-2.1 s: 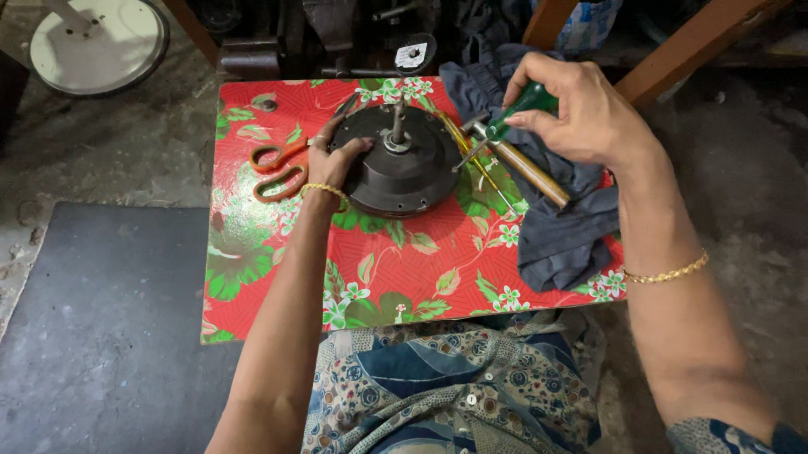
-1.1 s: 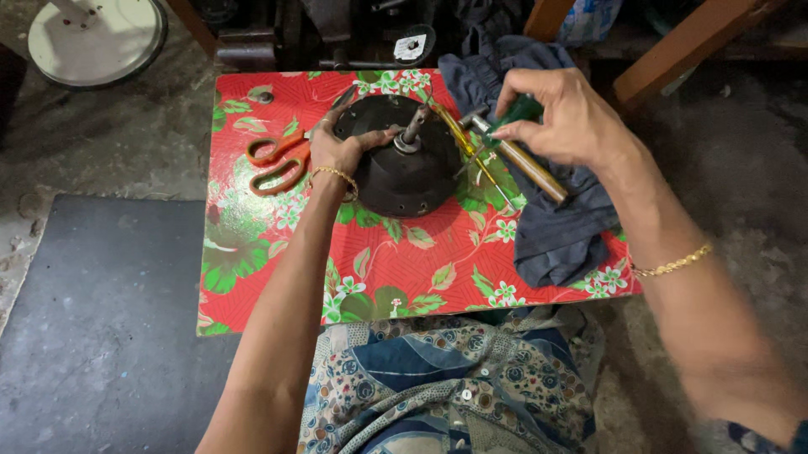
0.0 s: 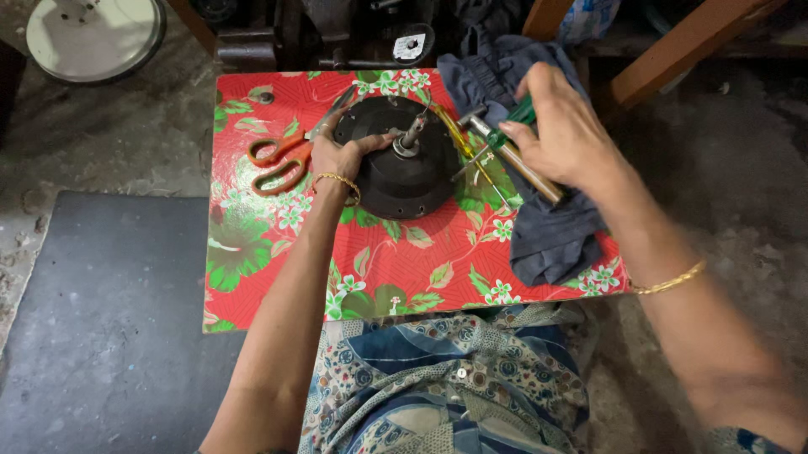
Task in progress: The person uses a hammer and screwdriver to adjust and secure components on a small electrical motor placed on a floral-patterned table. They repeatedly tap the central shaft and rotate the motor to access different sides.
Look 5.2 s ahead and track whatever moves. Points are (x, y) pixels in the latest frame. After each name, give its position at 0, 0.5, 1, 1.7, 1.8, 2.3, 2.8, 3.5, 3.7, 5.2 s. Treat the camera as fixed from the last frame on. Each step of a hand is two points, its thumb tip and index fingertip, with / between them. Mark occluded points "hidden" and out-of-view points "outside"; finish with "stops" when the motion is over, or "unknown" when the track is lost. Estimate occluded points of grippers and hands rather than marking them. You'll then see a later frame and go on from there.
black round electric motor: (399, 156) (398, 158) (400, 160) (390, 150) (392, 151) (367, 139) (371, 129) (366, 132) stops
green-handled screwdriver: (497, 139) (499, 145) (504, 144) (467, 150) (474, 138) (507, 131) (467, 117) (463, 118) (461, 121) (459, 129)
left hand: (384, 141)/(346, 111) (384, 142)/(344, 111) (360, 129)/(357, 114) (360, 142)/(355, 144) (371, 139)/(363, 140) (346, 140)/(338, 126) (358, 129)/(322, 120) (371, 131)/(306, 108) stops
right hand: (501, 125)/(526, 91) (501, 131)/(528, 113) (507, 132)/(525, 111) (477, 151)/(488, 127) (483, 137)/(495, 111) (513, 126)/(526, 103) (472, 110)/(487, 96) (464, 100)/(487, 88) (460, 107)/(481, 94) (461, 128)/(472, 109)

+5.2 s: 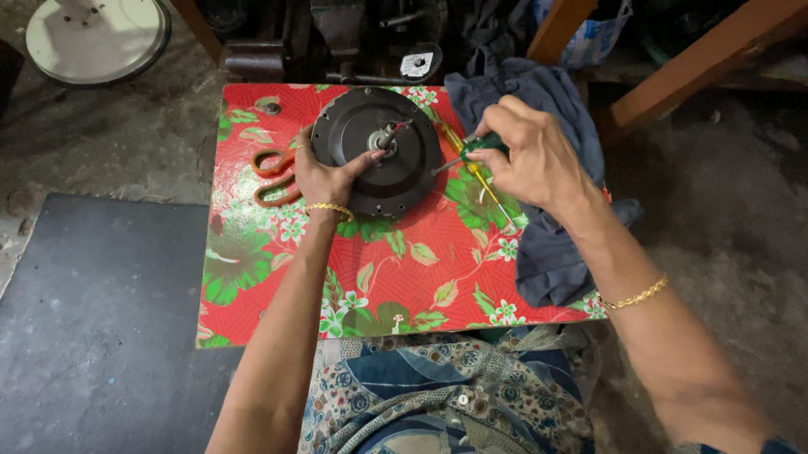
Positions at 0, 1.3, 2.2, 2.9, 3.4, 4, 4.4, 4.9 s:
black round electric motor: (375, 151) (373, 150) (373, 151) (379, 149) (386, 168) (376, 142) (386, 158) (403, 179)
green-handled screwdriver: (472, 153) (475, 152) (480, 155) (458, 182) (462, 181) (466, 181) (466, 181) hidden
left hand: (378, 151)/(319, 122) (376, 153)/(319, 124) (375, 153)/(316, 126) (412, 144)/(390, 96) (408, 88)/(409, 122) (368, 50)/(384, 90) (385, 67)/(399, 107) (415, 98)/(424, 136)
right hand: (474, 151)/(486, 133) (477, 155)/(501, 135) (484, 142)/(512, 137) (451, 189)/(471, 171) (440, 131)/(427, 120) (532, 163)/(481, 182) (525, 129)/(494, 142) (461, 214)/(472, 167)

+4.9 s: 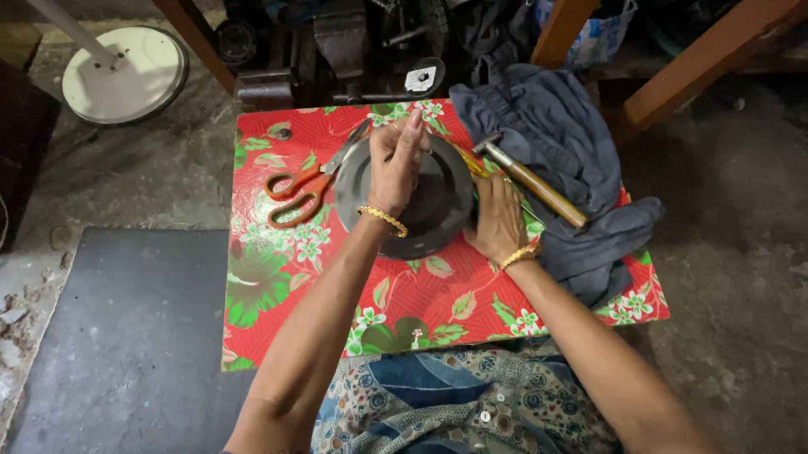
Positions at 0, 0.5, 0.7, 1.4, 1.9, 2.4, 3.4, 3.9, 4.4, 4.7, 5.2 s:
green-handled screwdriver: hidden hidden hidden hidden (480, 188) (496, 170) (503, 176) (499, 185) (499, 188) (504, 194) (505, 203)
left hand: (412, 116)/(423, 150) (427, 131)/(430, 160) (441, 140)/(435, 158) (363, 170)/(362, 174) (353, 162)/(356, 190) (350, 169)/(356, 193) (346, 185)/(346, 168) (344, 184)/(345, 169) (345, 185)/(345, 169) (348, 180)/(352, 170) (371, 153)/(349, 171)
right hand: (467, 223)/(475, 177) (477, 202)/(482, 175) (483, 199)/(484, 173) (480, 200)/(479, 181) (485, 191)/(492, 180) (502, 155)/(520, 131) (498, 154)/(535, 123) (495, 166)/(521, 132) (490, 173)/(514, 140) (493, 187)/(508, 170) (570, 146)/(534, 187)

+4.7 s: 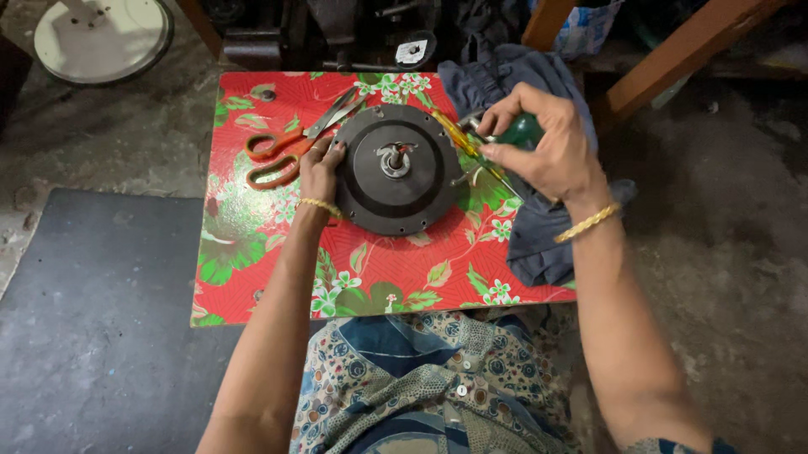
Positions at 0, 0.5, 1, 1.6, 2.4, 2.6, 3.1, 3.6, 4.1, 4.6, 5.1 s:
green-handled screwdriver: (500, 149) (501, 158) (502, 164) (509, 158) (417, 49) (407, 46) (401, 44) (390, 45) (388, 58) (390, 74) (499, 57)
left hand: (339, 142)/(343, 133) (364, 115)/(340, 134) (363, 119)/(339, 135) (356, 119)/(349, 141) (347, 146)/(348, 139) (349, 147)/(352, 139) (352, 144)/(353, 137) (377, 169)/(359, 141) (377, 167)/(359, 141) (375, 169)/(358, 144) (374, 141)/(372, 100)
right hand: (488, 147)/(505, 128) (570, 102)/(529, 148) (537, 116)/(541, 156) (595, 81)/(553, 123) outside/(440, 3) outside outside/(414, 7) outside/(412, 10) outside/(395, 6) outside outside/(546, 5)

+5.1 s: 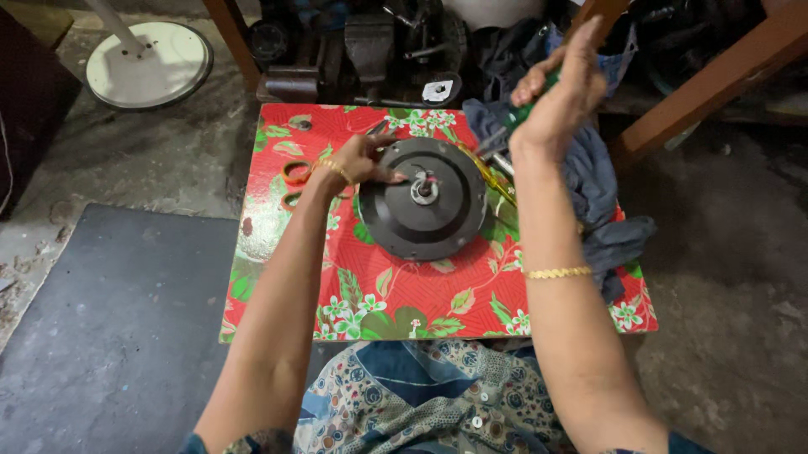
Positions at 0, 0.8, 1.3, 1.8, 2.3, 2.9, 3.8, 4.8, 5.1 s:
green-handled screwdriver: (519, 115) (520, 120) (504, 122) (472, 113) (472, 111) (464, 105) (458, 105) (529, 112) (514, 105)
left hand: (399, 180)/(399, 144) (409, 162)/(360, 166) (415, 184)/(390, 164) (411, 185)/(394, 173) (415, 185)/(398, 176) (412, 186)/(402, 176) (413, 188)/(402, 176) (413, 214)/(346, 213) (430, 165)/(399, 142)
right hand: (599, 34)/(560, 74) (623, 40)/(561, 88) (590, 48)/(539, 86) (538, 34)/(500, 76) (534, 35)/(491, 76) (461, 30)/(449, 36) (479, 21)/(464, 24) (597, 20)/(589, 23) (565, 16)/(553, 18)

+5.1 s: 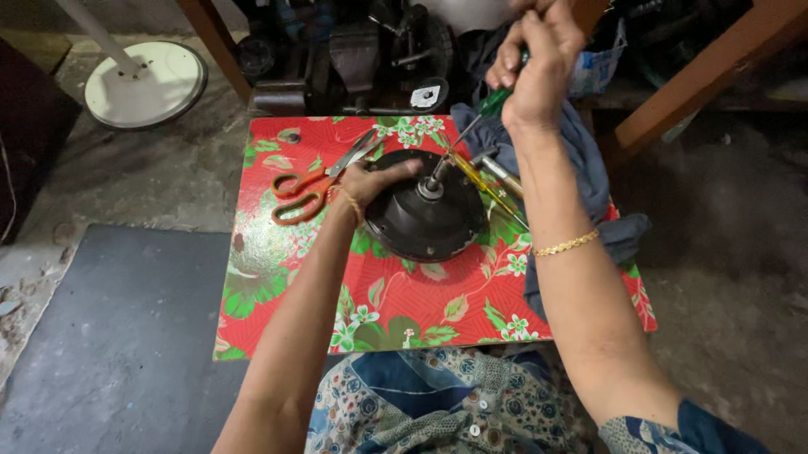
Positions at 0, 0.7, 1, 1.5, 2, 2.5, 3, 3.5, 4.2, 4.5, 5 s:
green-handled screwdriver: (490, 106) (453, 119) (424, 121) (402, 118) (392, 124) (397, 112) (390, 134) (380, 118) (383, 132) (386, 153) (471, 103)
left hand: (413, 169)/(384, 146) (393, 189)/(387, 184) (397, 206)/(389, 191) (392, 206)/(386, 192) (393, 206)/(386, 194) (394, 208)/(383, 193) (393, 210)/(379, 194) (397, 213)/(381, 192) (396, 212)/(377, 195) (395, 212)/(381, 195) (405, 232)/(366, 228)
right hand: (535, 12)/(522, 15) (483, 30)/(470, 34) (456, 23)/(430, 43) (416, 22)/(390, 53) (378, 36)/(365, 74) (392, 12)/(384, 41) (392, 23)/(383, 43) (323, 70)/(307, 79) (362, 35)/(354, 60) (405, 21)/(389, 34) (536, 5)/(516, 27)

